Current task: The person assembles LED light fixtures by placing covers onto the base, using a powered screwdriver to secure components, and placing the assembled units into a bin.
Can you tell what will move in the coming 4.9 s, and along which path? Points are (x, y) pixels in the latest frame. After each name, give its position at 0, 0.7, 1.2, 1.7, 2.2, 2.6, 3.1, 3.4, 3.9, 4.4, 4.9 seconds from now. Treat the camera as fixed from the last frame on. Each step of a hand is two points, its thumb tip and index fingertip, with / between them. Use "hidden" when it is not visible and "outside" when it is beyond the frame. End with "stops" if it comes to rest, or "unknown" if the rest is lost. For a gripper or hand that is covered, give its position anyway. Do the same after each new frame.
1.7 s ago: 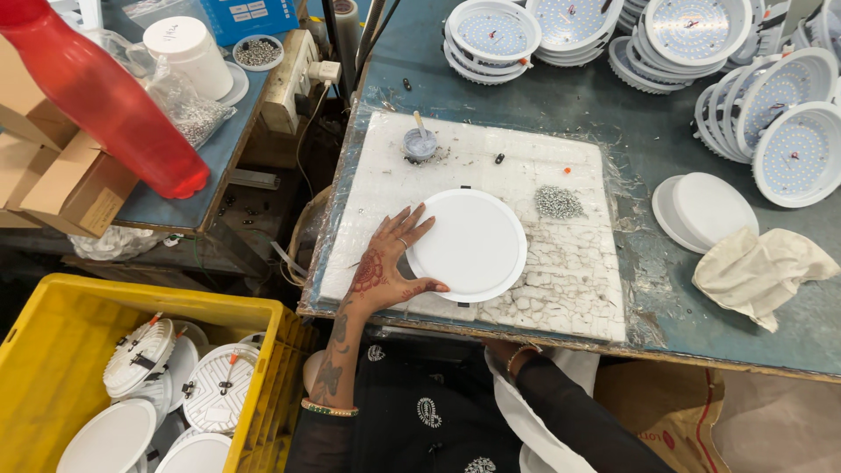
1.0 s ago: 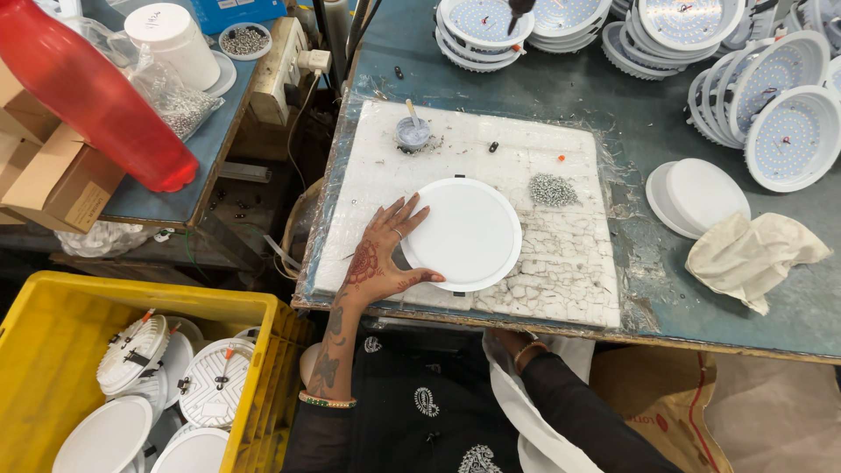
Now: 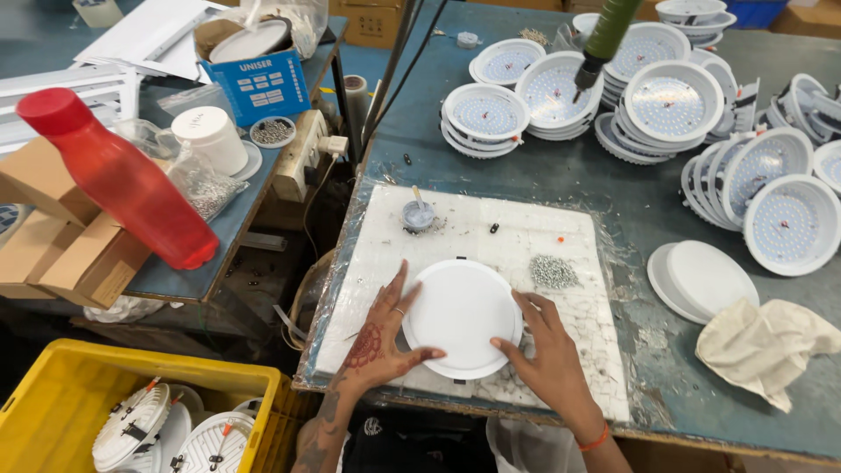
round white LED light housing with black clips: (461, 319) (467, 308) (482, 300) (475, 303) (463, 302) (463, 304) (467, 303) (472, 302) (480, 303) stops
round white diffuser cover: (461, 318) (467, 309) (483, 310) (478, 311) (467, 308) (467, 311) (471, 311) (476, 310) (484, 310) stops
left hand: (445, 360)/(416, 278) (464, 342)/(405, 251) (490, 317)/(461, 275) (482, 312)/(460, 283) (470, 305)/(446, 282) (473, 309)/(446, 284) (475, 309)/(448, 283) (481, 308)/(456, 283) (490, 310)/(458, 280) stops
right hand: (493, 340)/(514, 294) (490, 339)/(517, 289) (491, 324)/(524, 282) (491, 328)/(516, 282) (482, 350)/(517, 324) (471, 395)/(456, 374) (478, 417)/(461, 395) (478, 418)/(460, 395) (473, 418)/(454, 394) (473, 419)/(451, 394) (471, 413)/(448, 388)

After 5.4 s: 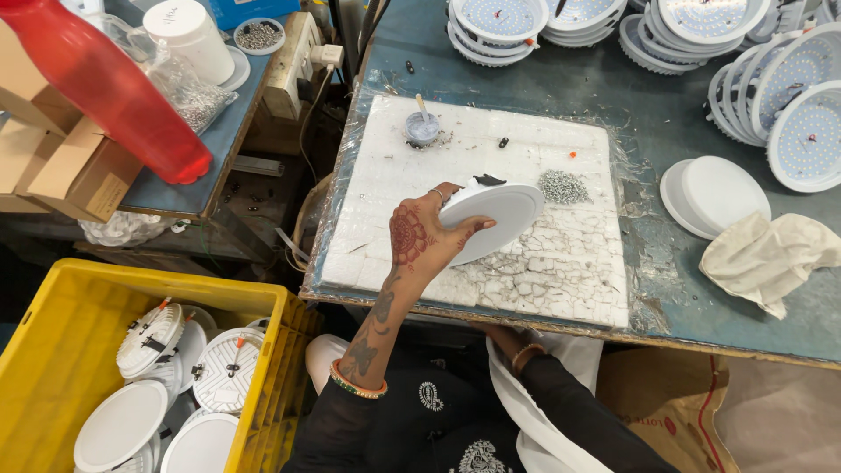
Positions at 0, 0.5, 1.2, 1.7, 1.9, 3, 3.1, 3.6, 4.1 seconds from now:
round white LED light housing with black clips: (489, 217) (500, 218) (497, 217) (471, 236) (469, 255) (482, 277) (482, 278) (478, 274) (479, 281)
round white diffuser cover: (493, 225) (502, 225) (501, 223) (476, 249) hidden hidden hidden hidden hidden
left hand: (498, 225)/(461, 194) (509, 226)/(476, 195) (511, 224)/(476, 191) (475, 254)/(456, 223) (470, 270)/(463, 238) (490, 287)/(514, 244) (484, 293)/(513, 259) (488, 300)/(503, 256) (492, 297)/(512, 269)
right hand: (468, 328)/(445, 306) (474, 333)/(449, 310) (459, 338)/(429, 314) (497, 289)/(511, 253) (482, 275)/(476, 223) (526, 252)/(516, 265) (521, 257)/(510, 272) (515, 256)/(497, 256) (497, 298)/(497, 256)

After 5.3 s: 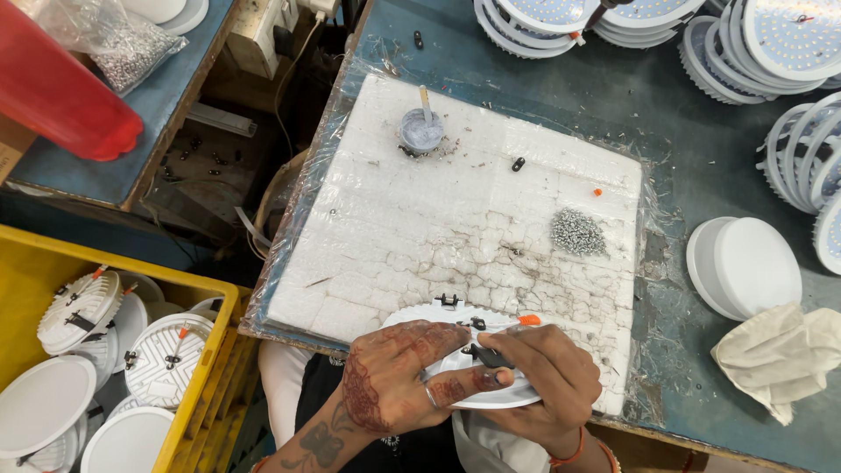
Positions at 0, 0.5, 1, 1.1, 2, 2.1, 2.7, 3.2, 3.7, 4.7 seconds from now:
round white LED light housing with black clips: (464, 352) (466, 350) (467, 349) (467, 350) (466, 358) (466, 358) (465, 359) (468, 350) (411, 245) (440, 258)
round white diffuser cover: hidden hidden hidden hidden hidden hidden hidden hidden (412, 244) (522, 305)
left hand: (482, 373)/(504, 367) (473, 376)/(501, 370) (475, 379)/(506, 369) (475, 379)/(507, 369) (485, 388)/(515, 378) (486, 389)/(513, 378) (487, 391)/(510, 378) (489, 365)/(510, 356) (380, 190)/(355, 163) (396, 201)/(397, 171)
right hand: (462, 372)/(494, 330) (500, 369)/(496, 329) (508, 374)/(500, 326) (507, 372)/(499, 329) (481, 373)/(505, 336) (484, 376)/(505, 336) (477, 378)/(502, 336) (486, 358)/(508, 319) (442, 293)/(486, 235) (541, 321)/(543, 300)

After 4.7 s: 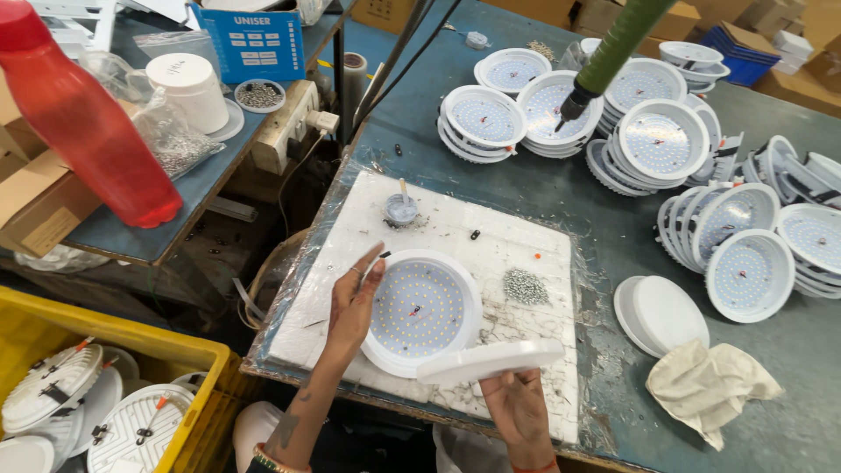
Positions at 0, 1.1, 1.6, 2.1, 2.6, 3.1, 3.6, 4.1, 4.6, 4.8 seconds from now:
round white diffuser cover: (490, 360) (496, 364) (498, 373) (473, 396) (457, 391) (451, 398) (457, 399) (432, 351) (443, 318) (444, 317)
left hand: (380, 262)/(381, 243) (485, 385)/(478, 366) (476, 384)/(473, 357) (467, 408)/(462, 387) (442, 421)/(458, 396) (436, 415)/(435, 395) (429, 427)/(422, 412) (379, 335)/(380, 312) (415, 354)/(382, 302) (408, 346)/(388, 304)
right hand: (507, 374)/(508, 354) (520, 375)/(515, 353) (530, 379)/(527, 357) (536, 393)/(543, 372) (456, 446)/(469, 393) (515, 437)/(516, 363) (551, 373)/(562, 366) (459, 412)/(485, 313) (495, 339)/(487, 285) (500, 330)/(491, 286)

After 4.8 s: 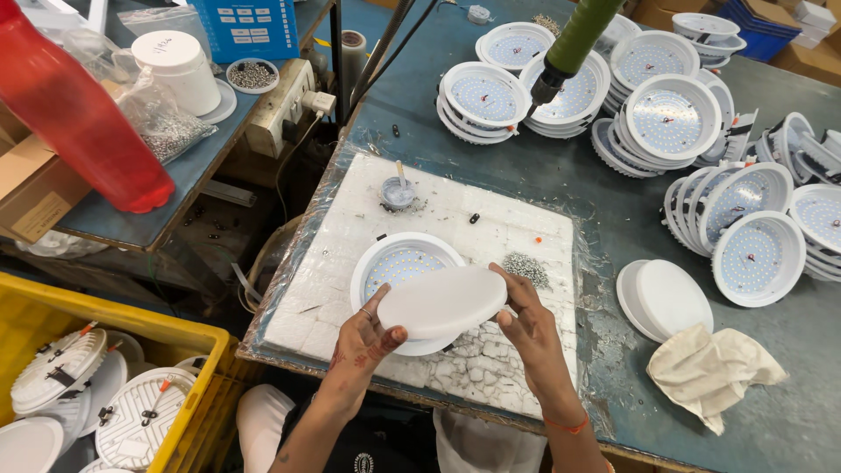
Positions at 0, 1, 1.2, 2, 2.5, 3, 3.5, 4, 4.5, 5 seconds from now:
round white diffuser cover: (442, 302) (413, 284) (422, 284) (430, 255) (442, 251) (439, 259) (436, 274) (433, 287) stops
left hand: (405, 331)/(386, 289) (408, 333)/(356, 286) (406, 325)/(366, 275) (411, 269)/(369, 240) (415, 272)/(374, 235) (412, 287)/(372, 233) (403, 317)/(385, 257) (401, 335)/(390, 263) (406, 340)/(390, 264) (416, 346)/(388, 264)
right hand: (498, 316)/(490, 271) (462, 305)/(458, 253) (465, 309)/(468, 261) (490, 263)/(487, 245) (496, 263)/(495, 240) (488, 281)/(492, 250) (475, 315)/(485, 270) (466, 338)/(476, 275) stops

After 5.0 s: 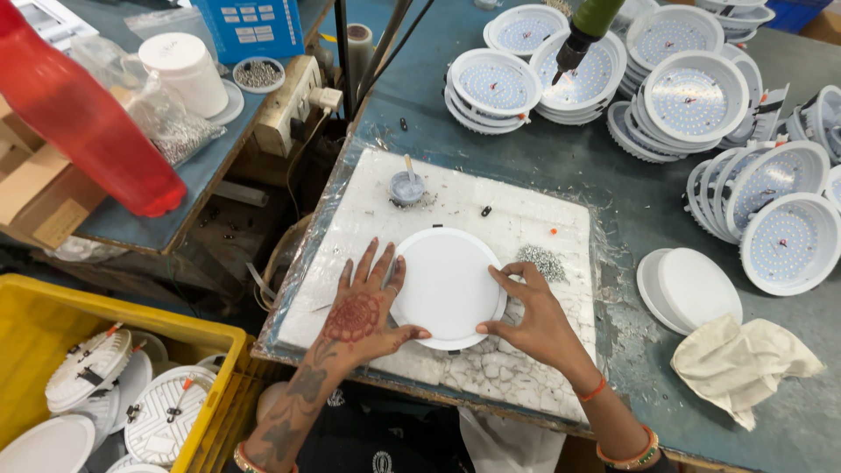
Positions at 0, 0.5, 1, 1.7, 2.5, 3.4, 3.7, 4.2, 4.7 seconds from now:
round white LED light housing with black clips: (445, 289) (445, 289) (445, 289) (460, 285) (462, 334) (451, 338) stops
left hand: (430, 342)/(400, 259) (441, 306)/(399, 236) (452, 260)/(434, 214) (452, 295)/(426, 258) (461, 360)/(468, 287) (455, 371)/(470, 324) (463, 378)/(477, 334) (464, 378)/(484, 347) (469, 388)/(486, 351)
right hand: (478, 335)/(493, 273) (472, 328)/(486, 267) (445, 271)/(459, 223) (471, 304)/(490, 264) (484, 366)/(480, 312) (480, 329)/(475, 333) (448, 370)/(466, 326) (461, 373)/(473, 334) (462, 368)/(476, 332)

